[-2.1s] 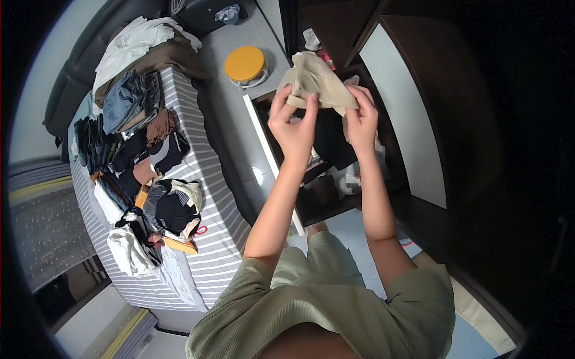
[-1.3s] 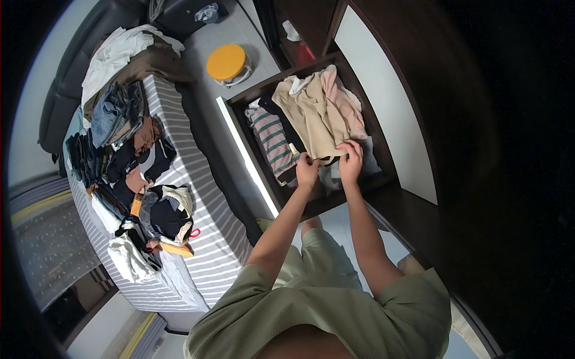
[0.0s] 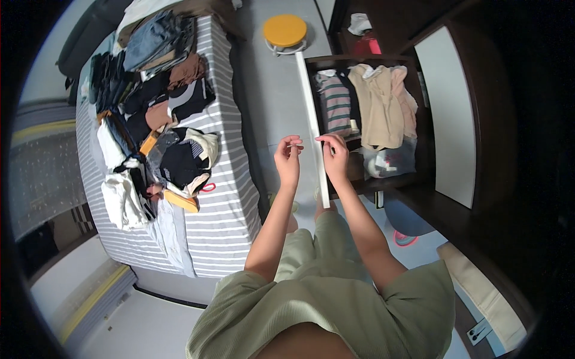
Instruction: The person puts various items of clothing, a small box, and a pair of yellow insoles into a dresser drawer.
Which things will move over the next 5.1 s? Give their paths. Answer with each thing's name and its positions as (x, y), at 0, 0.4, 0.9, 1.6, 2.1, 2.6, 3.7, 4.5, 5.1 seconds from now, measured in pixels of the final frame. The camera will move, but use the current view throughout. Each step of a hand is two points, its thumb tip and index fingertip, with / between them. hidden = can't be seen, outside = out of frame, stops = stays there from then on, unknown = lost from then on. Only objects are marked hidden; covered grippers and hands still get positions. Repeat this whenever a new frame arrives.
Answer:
navy striped underwear with red trim: (197, 150) (197, 150) (197, 150) (197, 150) (197, 150) (204, 143) (170, 180) (184, 207) (185, 204)
left hand: (294, 145)/(298, 137) (241, 168)/(243, 163) (208, 198)/(209, 193) (207, 205)/(208, 200) (208, 180)/(209, 175) (212, 167)/(213, 161) (184, 181)/(183, 178) (176, 218)/(176, 210) (186, 218)/(170, 194)
right hand: (328, 143)/(321, 139) (268, 163)/(260, 162) (218, 191)/(213, 192) (208, 193)/(202, 193) (211, 166)/(206, 163) (212, 154)/(211, 151) (191, 199)/(187, 198) (196, 185)/(188, 174) (196, 196)/(194, 189)

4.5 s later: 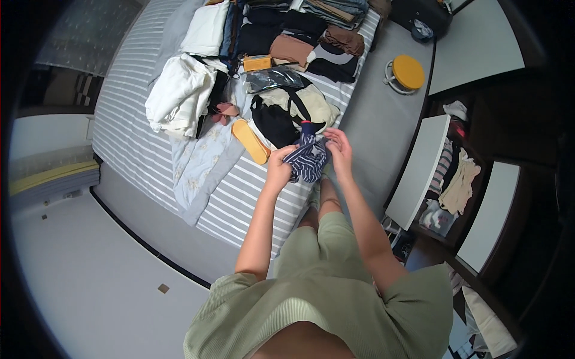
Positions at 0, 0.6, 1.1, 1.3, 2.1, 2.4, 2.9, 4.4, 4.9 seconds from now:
navy striped underwear with red trim: (307, 157) (334, 158) (377, 164) (393, 172) (473, 192) (484, 192) (504, 180) (461, 176) (463, 181)
left hand: (290, 161)/(300, 154) (327, 173)/(327, 137) (373, 163)/(376, 157) (389, 157)/(389, 154) (463, 188)/(465, 180) (483, 182)/(480, 180) (494, 186)/(501, 184) (437, 195)/(444, 186) (440, 180)/(446, 169)
right hand: (330, 145)/(329, 129) (341, 158)/(343, 151) (377, 165)/(379, 161) (384, 174)/(386, 170) (465, 192)/(472, 187) (477, 194)/(484, 184) (494, 193)/(498, 191) (449, 175)/(464, 172) (445, 184)/(455, 177)

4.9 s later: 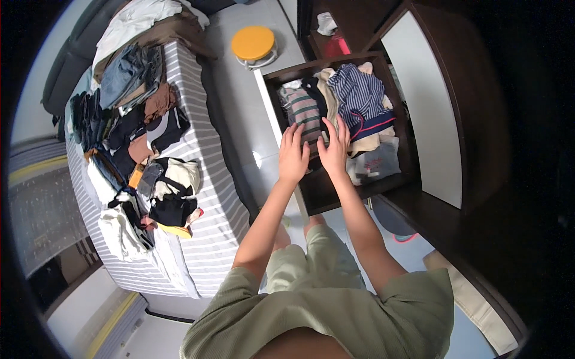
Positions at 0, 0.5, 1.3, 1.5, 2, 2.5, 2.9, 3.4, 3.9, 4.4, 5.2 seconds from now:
black garment with white logo: (172, 210) (172, 210) (172, 210) (172, 210) (172, 210) (172, 210) (169, 210) (166, 218) (158, 230) (179, 217) (218, 199)
left hand: (306, 144)/(302, 126) (250, 168)/(242, 154) (197, 224)/(189, 215) (192, 234)/(184, 225) (194, 239)/(186, 233) (191, 227)/(184, 223) (176, 214)/(178, 213) (170, 222)/(173, 218) (154, 240)/(159, 231) (162, 240)/(164, 227) (221, 211)/(214, 196)
right hand: (322, 137)/(327, 119) (264, 167)/(255, 153) (200, 226)/(190, 218) (200, 238)/(190, 231) (200, 237)/(192, 231) (200, 221)/(192, 213) (190, 227)/(183, 223) (190, 228)/(183, 228) (191, 224)/(178, 204) (217, 202)/(216, 194) (243, 212)/(236, 196)

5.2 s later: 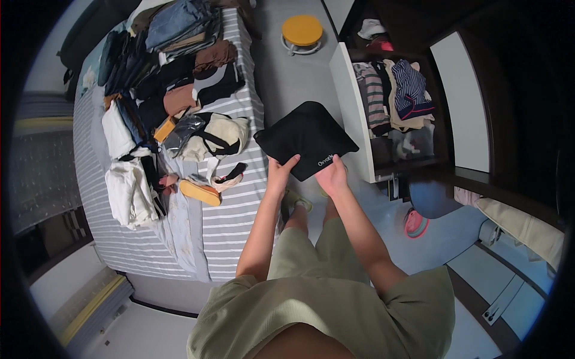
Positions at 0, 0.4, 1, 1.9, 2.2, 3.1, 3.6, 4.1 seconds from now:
black garment with white logo: (306, 138) (362, 119) (429, 94) (411, 112) (414, 104) stops
left hand: (298, 156)/(288, 142) (343, 126)/(337, 117) (417, 86)/(415, 82) (399, 127)/(397, 122) (399, 119)/(399, 116) (384, 120)/(376, 103) (371, 120)/(367, 106) (305, 142)/(298, 129)
right hand: (329, 155)/(317, 142) (375, 134)/(364, 127) (437, 112)/(427, 102) (419, 129)/(417, 129) (421, 120)/(421, 118) (400, 120)/(411, 106) (373, 121)/(382, 102) (313, 144)/(311, 125)

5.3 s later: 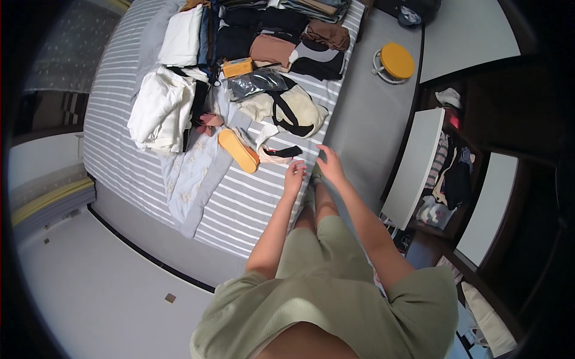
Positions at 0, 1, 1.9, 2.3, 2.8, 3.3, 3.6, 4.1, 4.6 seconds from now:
bunch of black and cream bras: (295, 111) (294, 112) (308, 128) (337, 169) (356, 177) (392, 192) (420, 195) (468, 189) (460, 168)
left hand: (301, 168)/(303, 161) (313, 141)/(306, 134) (302, 137)/(301, 140) (321, 156)/(323, 158) (365, 178)/(363, 171) (377, 195)/(392, 166) (387, 194)/(395, 178) (444, 174)/(444, 172) (447, 164)/(458, 147)
right hand: (318, 158)/(318, 146) (318, 129)/(318, 123) (317, 142)/(320, 130) (316, 193)/(316, 183) (364, 189)/(374, 166) (400, 198)/(405, 186) (440, 202)/(444, 193) (489, 201)/(485, 194) (464, 185)/(473, 185)

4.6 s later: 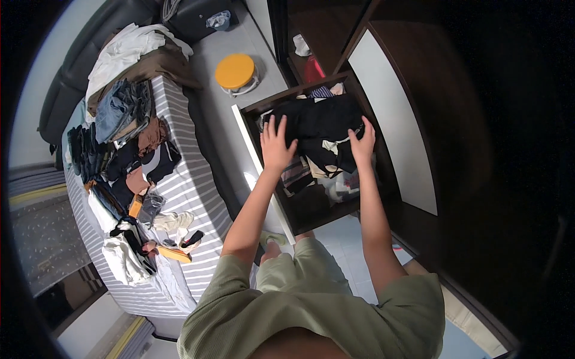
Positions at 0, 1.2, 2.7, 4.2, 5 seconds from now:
bunch of black and cream bras: (319, 124) (307, 121) stops
cream underwear: (172, 222) (172, 222) (172, 222) (171, 236) (189, 230)
left hand: (295, 140)/(284, 116) (285, 163)/(277, 144) (200, 251)/(192, 244) (176, 243)/(180, 245) (172, 251)/(157, 242)
right hand: (350, 129)/(365, 116) (297, 150)/(298, 134) (207, 244)/(201, 240) (191, 251)/(186, 246) (186, 239)/(187, 233)

